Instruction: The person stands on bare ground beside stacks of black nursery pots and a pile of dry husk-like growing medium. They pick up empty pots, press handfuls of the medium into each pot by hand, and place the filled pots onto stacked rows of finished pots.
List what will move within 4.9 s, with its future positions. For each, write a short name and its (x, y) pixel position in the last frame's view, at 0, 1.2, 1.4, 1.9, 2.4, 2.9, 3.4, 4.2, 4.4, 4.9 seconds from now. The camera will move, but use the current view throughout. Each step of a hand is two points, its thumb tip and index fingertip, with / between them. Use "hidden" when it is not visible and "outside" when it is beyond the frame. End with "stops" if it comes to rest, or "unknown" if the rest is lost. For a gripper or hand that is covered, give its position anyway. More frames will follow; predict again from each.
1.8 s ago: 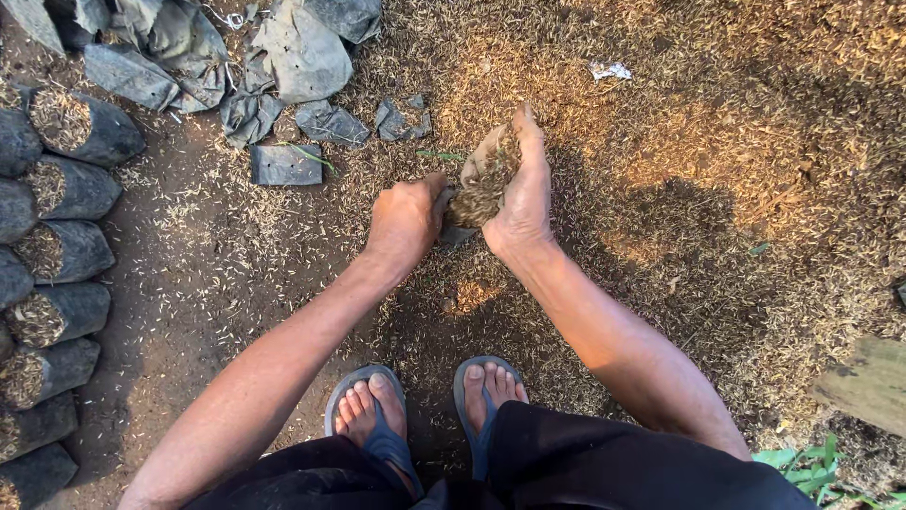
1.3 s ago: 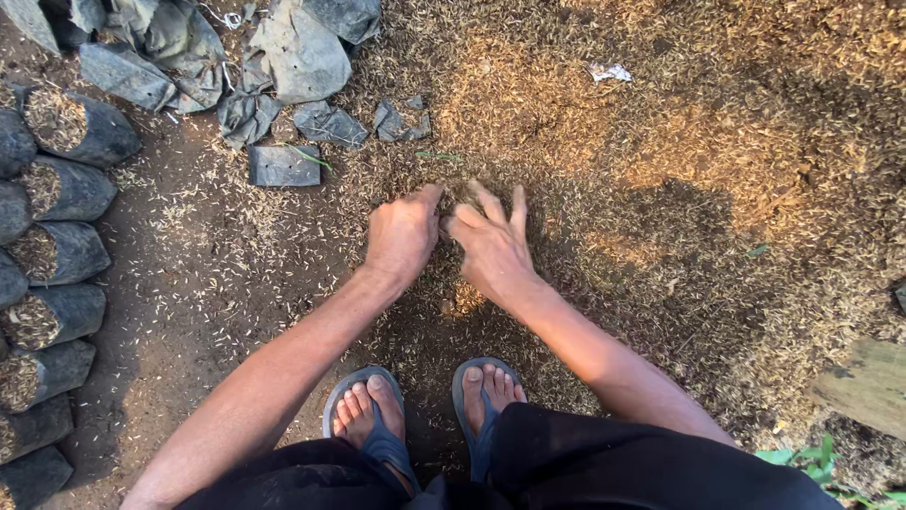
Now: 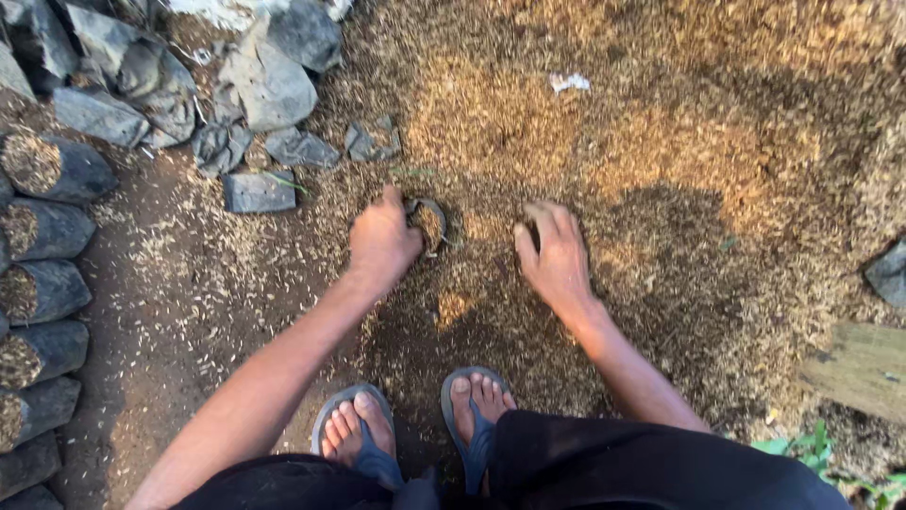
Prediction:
small black plastic nursery pot: (425, 224) (422, 211) (424, 217) (433, 224) (427, 202) (423, 205) (422, 220) (425, 209) (424, 216) (428, 210)
left hand: (406, 228)/(394, 197) (418, 213)/(393, 193) (416, 225)/(403, 189) (420, 230)/(417, 203) (415, 212)/(412, 186) (407, 201)/(410, 186) (406, 213)/(405, 215) (436, 221)/(392, 202) (428, 225)/(400, 208) (422, 216)/(389, 192)
right hand: (520, 228)/(531, 203) (556, 208)/(563, 196) (528, 248)/(542, 222) (525, 265)/(541, 255) (555, 150)/(525, 181) (440, 189)/(434, 182) (436, 224)/(434, 222) (514, 264)/(518, 231) (529, 278)/(526, 254) (512, 242)/(513, 229)

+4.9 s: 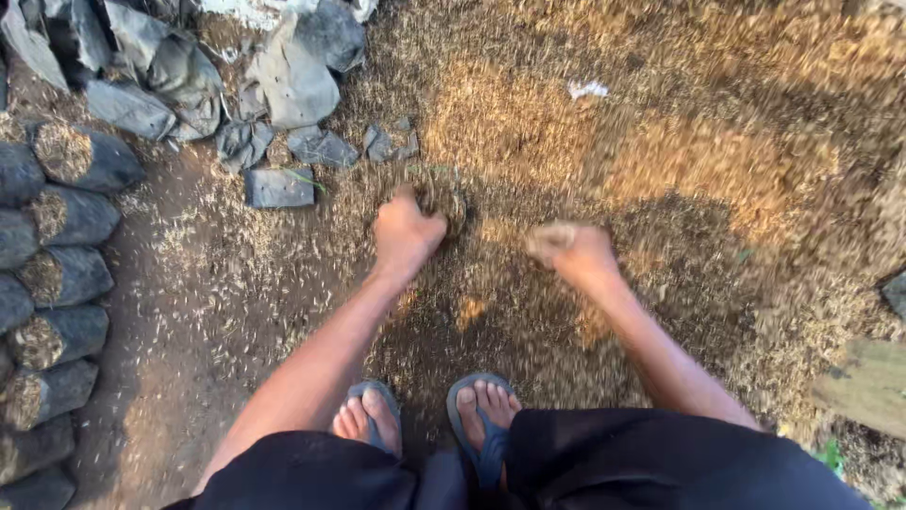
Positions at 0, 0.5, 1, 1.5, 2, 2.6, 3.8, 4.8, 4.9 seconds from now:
left hand: (439, 216)/(407, 191) (426, 211)/(414, 172) (444, 202)/(395, 166) (444, 206)/(393, 170) (445, 205)/(399, 176) (444, 205)/(401, 178) stops
right hand: (528, 244)/(530, 232) (448, 214)/(447, 200) (456, 183)/(460, 179) (431, 173)/(443, 175) (492, 147)/(503, 147) (513, 234)/(531, 206) (470, 200)/(481, 201) (493, 169)/(497, 171) (575, 112)/(584, 109)

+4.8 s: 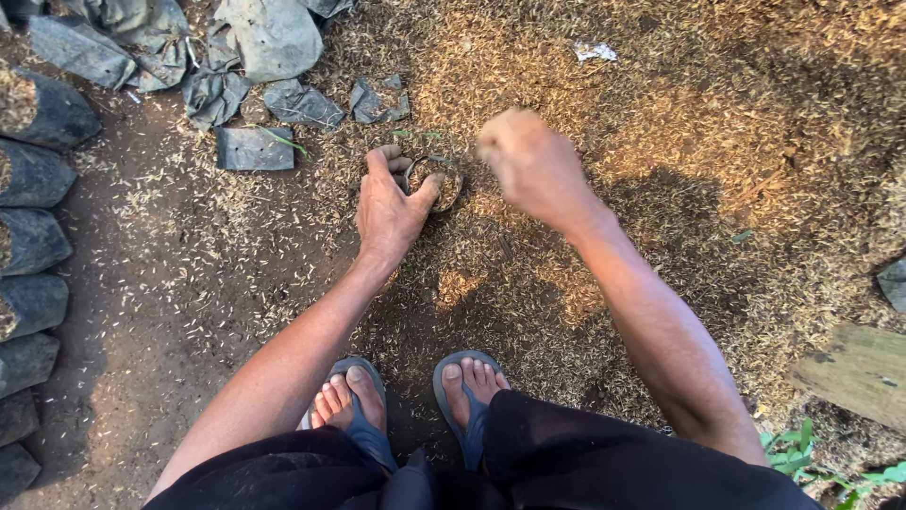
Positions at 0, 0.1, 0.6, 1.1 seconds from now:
left hand: (438, 180)/(394, 150) (438, 181)/(395, 151) (410, 167)/(393, 143) (411, 169)/(400, 141)
right hand: (491, 139)/(495, 142) (582, 79)/(591, 77) (549, 160)/(549, 145) (482, 153)/(482, 136)

